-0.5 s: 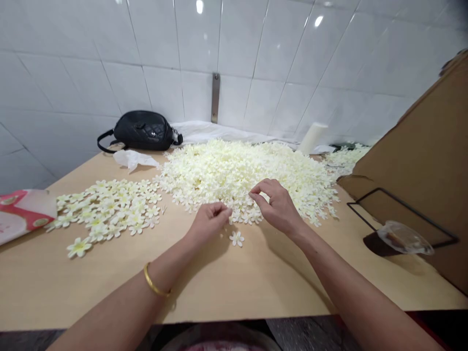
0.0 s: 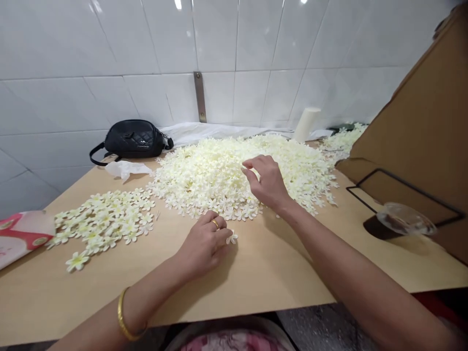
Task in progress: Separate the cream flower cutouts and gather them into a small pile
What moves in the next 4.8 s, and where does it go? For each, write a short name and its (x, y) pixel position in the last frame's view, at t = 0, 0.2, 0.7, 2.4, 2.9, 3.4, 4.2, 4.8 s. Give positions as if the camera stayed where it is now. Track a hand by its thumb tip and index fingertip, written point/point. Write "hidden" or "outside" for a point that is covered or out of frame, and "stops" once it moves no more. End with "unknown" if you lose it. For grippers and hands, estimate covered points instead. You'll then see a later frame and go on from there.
cream flower cutout: (232, 238) (236, 235) (236, 238) hidden hidden (194, 264) (227, 270) (230, 264)
left hand: (231, 242)/(234, 242) (230, 241)/(233, 246) (233, 240)/(236, 242) (119, 240)/(127, 233) (127, 233)/(134, 234) (192, 259)/(195, 252) (221, 301)/(238, 282) (244, 289)/(255, 293)
right hand: (247, 170)/(243, 168) (274, 184)/(269, 187) (299, 219)/(294, 220) unknown

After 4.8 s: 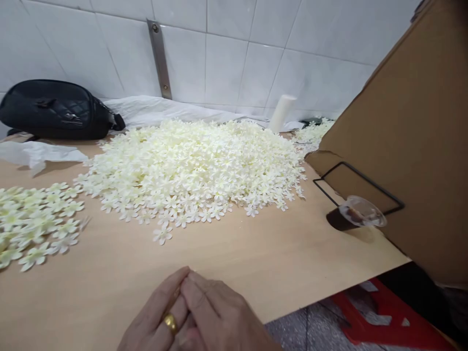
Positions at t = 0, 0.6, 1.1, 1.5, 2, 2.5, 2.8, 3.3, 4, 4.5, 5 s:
cream flower cutout: (174, 293) (179, 284) (178, 276) (172, 267) (177, 275) (178, 300) (188, 296) (194, 291) (193, 288) (193, 286) (174, 271)
left hand: (191, 328)/(208, 325) (161, 336)/(185, 305) (177, 332)/(190, 305) (184, 318)/(190, 304) (181, 321)/(183, 318) (159, 322)/(172, 307) outside/(183, 333) (192, 340)/(198, 336) (191, 324)/(200, 328) (187, 344)/(199, 338) (177, 284)/(183, 271)
right hand: (176, 334)/(175, 283) (219, 288)/(206, 278) (212, 296)/(181, 273) (205, 305)/(170, 267) (203, 292)/(181, 272) (210, 305)/(186, 285) (219, 308)/(194, 294) (223, 314)/(199, 296) (210, 318)/(180, 268) (208, 283)/(208, 287) (187, 262)/(190, 263)

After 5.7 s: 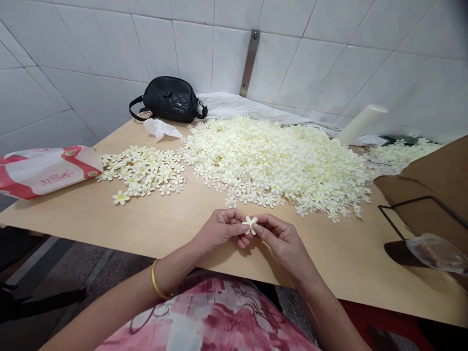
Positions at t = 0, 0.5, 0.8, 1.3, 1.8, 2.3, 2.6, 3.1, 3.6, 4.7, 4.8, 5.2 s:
cream flower cutout: (250, 225) (251, 206) (258, 195) (251, 192) (252, 195) (253, 193) (249, 191) (255, 197) (251, 195) (253, 193) (252, 191) (256, 193)
left hand: (253, 226)/(249, 226) (251, 211)/(249, 212) (259, 192)/(255, 197) (249, 194)/(246, 187) (248, 185)/(248, 190) (251, 189)/(246, 193) (248, 189)/(244, 193) (249, 186)/(255, 199) (250, 186)/(254, 197) (251, 189)/(248, 196) (250, 186)/(249, 198) (257, 194)/(253, 204)
right hand: (255, 226)/(249, 225) (258, 212)/(251, 214) (265, 200)/(259, 195) (255, 200)/(249, 189) (250, 198)/(252, 202) (250, 197)/(254, 201) (249, 201)/(247, 187) (256, 201)/(252, 195) (255, 192)/(256, 208) (258, 185)/(260, 201) stops

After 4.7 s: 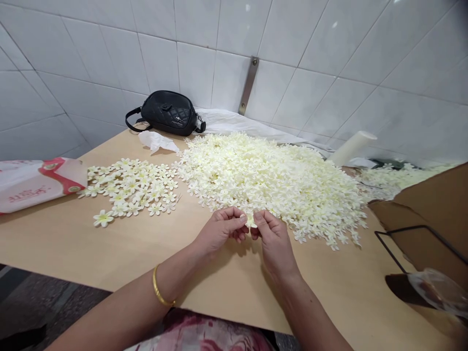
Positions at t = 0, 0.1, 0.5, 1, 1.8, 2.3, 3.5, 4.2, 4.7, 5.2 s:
left hand: (249, 217)/(245, 224) (248, 213)/(246, 227) (256, 224)/(250, 235) (248, 215)/(246, 231) (249, 218)/(255, 224) (253, 227)/(250, 217) (246, 230)/(241, 240) (250, 222)/(247, 227) (251, 224)/(248, 225) (251, 225)/(247, 229)
right hand: (256, 213)/(257, 229) (256, 213)/(259, 230) (255, 212)/(257, 229) (251, 231)/(246, 212) (255, 233)/(251, 234) (246, 234)/(247, 212) (250, 231)/(247, 212) (258, 233)/(255, 214) (253, 233)/(252, 211) (255, 235)/(250, 210)

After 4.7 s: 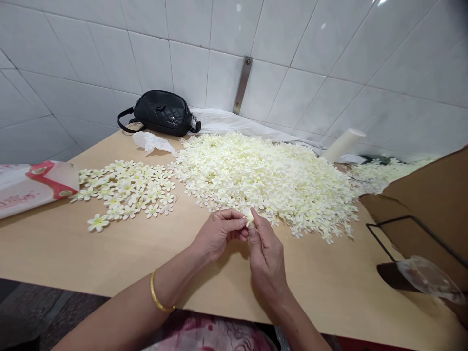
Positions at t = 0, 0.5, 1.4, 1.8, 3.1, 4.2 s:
cream flower cutout: (249, 217) (249, 223) (272, 227) (316, 252) (263, 247) (246, 200)
left hand: (249, 222)/(247, 223) (250, 223)/(246, 226) (246, 211)/(248, 219) (249, 218)/(248, 207) (252, 221)/(251, 224) (249, 196)/(250, 204)
right hand: (252, 230)/(251, 209) (254, 232)/(249, 208) (275, 233)/(269, 220) (319, 257)/(311, 251) (272, 250)/(270, 251) (255, 204)/(246, 198)

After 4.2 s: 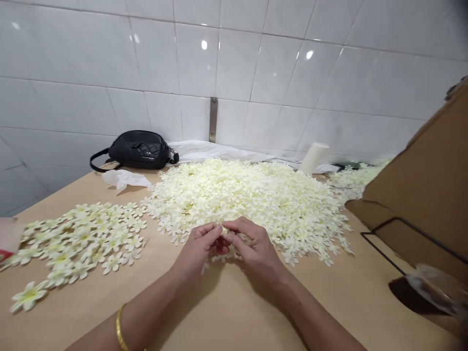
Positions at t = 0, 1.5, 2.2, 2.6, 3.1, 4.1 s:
cream flower cutout: (224, 230) (235, 244) (229, 233) (232, 236) (232, 233) (238, 233)
left hand: (227, 225)/(230, 235) (234, 248)/(231, 254) (230, 232)/(227, 239) (234, 234)/(232, 241) (232, 234)/(231, 242) (229, 230)/(231, 241)
right hand: (233, 233)/(224, 229) (238, 246)/(226, 232) (237, 237)/(227, 226) (237, 239)/(228, 222) (235, 240)/(227, 222) (237, 234)/(255, 250)

